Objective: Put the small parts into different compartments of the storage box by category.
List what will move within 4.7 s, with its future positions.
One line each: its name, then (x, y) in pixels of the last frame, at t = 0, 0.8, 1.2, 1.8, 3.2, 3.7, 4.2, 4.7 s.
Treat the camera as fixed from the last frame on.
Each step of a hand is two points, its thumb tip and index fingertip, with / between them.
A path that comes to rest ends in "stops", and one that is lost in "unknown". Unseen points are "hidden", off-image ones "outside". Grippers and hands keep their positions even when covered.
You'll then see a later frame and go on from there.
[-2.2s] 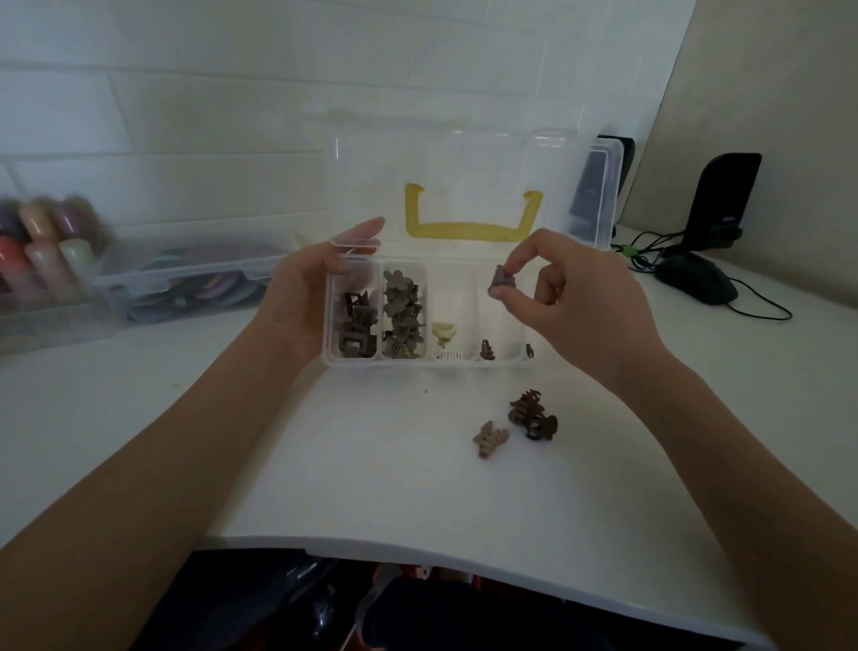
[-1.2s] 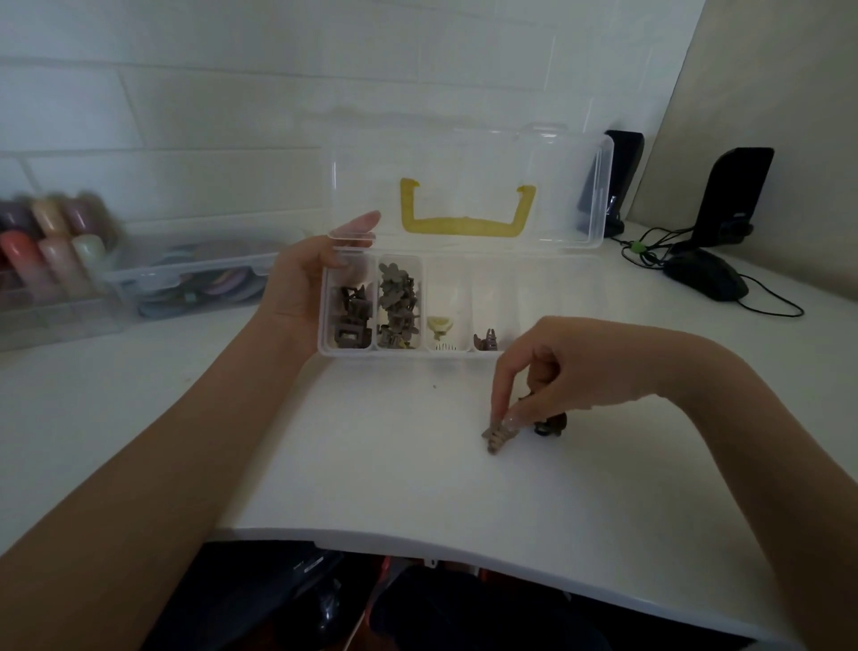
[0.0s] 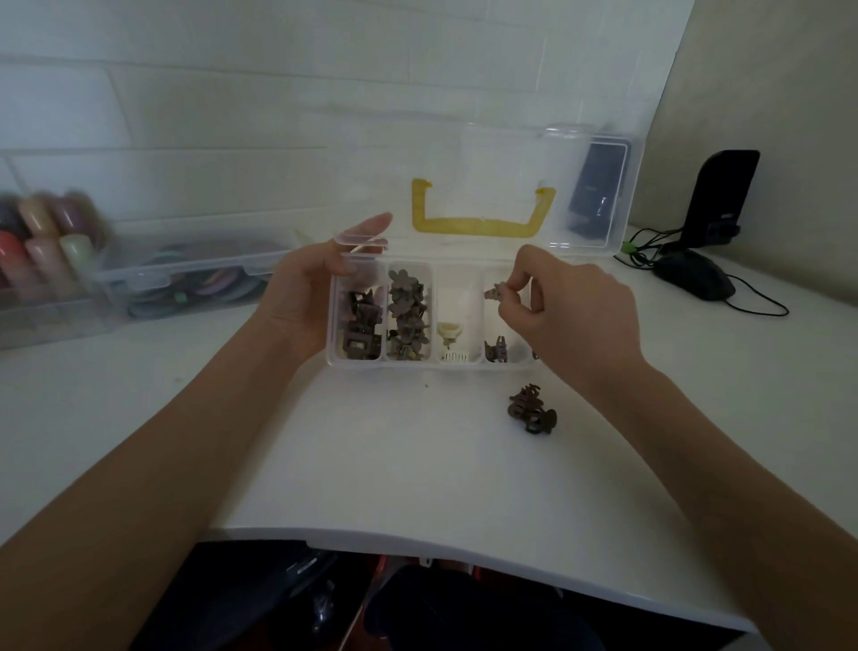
clear plastic storage box with yellow handle: (471, 275) (447, 269) (443, 266) (462, 272) (454, 271) (454, 270) (461, 273) (441, 276)
small tan hair clip: (495, 291) (472, 330) (468, 323) (483, 332) hidden hidden hidden hidden
small brown hair clip: (517, 409) (517, 409) (519, 408) (490, 289) (473, 316) (472, 315) (476, 315) (458, 316)
small reddish-brown hair clip: (528, 396) (528, 396) (528, 396) (528, 396) (528, 396) (527, 398) (515, 276) (502, 311)
left hand: (355, 272)/(400, 224) (342, 264)/(378, 221) (336, 261)/(372, 221) (351, 269)/(386, 218) (345, 264)/(382, 222) (340, 262)/(378, 215) (344, 265)/(380, 212) (322, 268)/(362, 212)
right hand: (506, 280)/(516, 290) (487, 360)/(515, 365) (515, 399)/(498, 396) (496, 286)/(501, 285) (509, 377)/(505, 381) (512, 397)/(505, 394) (518, 269)/(516, 269) (496, 308)/(511, 303)

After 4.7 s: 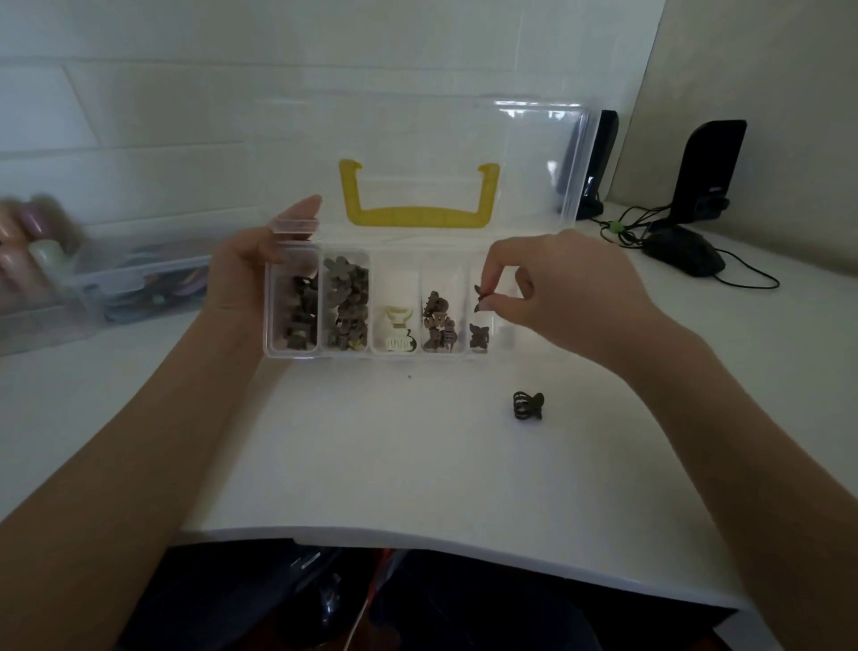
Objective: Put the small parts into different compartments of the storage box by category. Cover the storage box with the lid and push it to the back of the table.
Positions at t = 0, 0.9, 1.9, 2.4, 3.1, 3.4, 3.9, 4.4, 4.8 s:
clear plastic storage box with yellow handle: (416, 263) (411, 258) (435, 262) (420, 261) (409, 256) (429, 267) (431, 302) (432, 306) (429, 309)
small brown hair clip: (434, 303) (432, 299) (453, 307) (435, 305) (427, 301) hidden hidden hidden hidden
small reddish-brown hair clip: (481, 297) (480, 323) (502, 337) (484, 336) (475, 318) hidden hidden hidden hidden
dark brown rounded claw clip: (528, 405) (528, 405) (474, 258) (504, 226) (519, 317) (537, 336) (535, 341) (538, 339) (536, 349)
left hand: (288, 261)/(331, 202) (296, 255)/(330, 201) (315, 258)/(351, 204) (294, 256)/(335, 205) (289, 250)/(327, 206) (327, 246)/(332, 194) (311, 233)/(314, 244) (320, 253)/(329, 244) (318, 258)/(332, 253)
right hand: (474, 294)/(490, 288) (505, 355)/(488, 361) (470, 268)/(471, 253) (508, 214)/(504, 219) (555, 221)/(546, 200) (538, 215)/(539, 220) (593, 228)/(543, 239) (542, 258)/(518, 240) (554, 273)/(525, 264)

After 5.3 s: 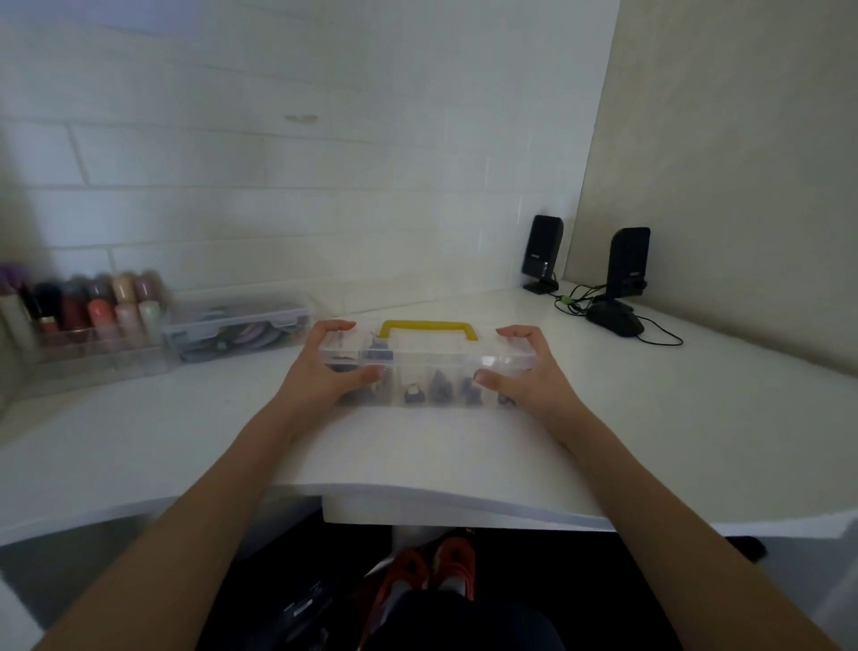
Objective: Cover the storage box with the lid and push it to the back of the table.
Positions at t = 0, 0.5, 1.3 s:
clear plastic storage box with yellow handle: (426, 365) (429, 366) (412, 318)
left hand: (383, 367)/(355, 325) (384, 366)/(354, 325) (375, 334)/(367, 301)
right hand: (473, 374)/(498, 338) (473, 374)/(500, 336) (431, 324)/(448, 282)

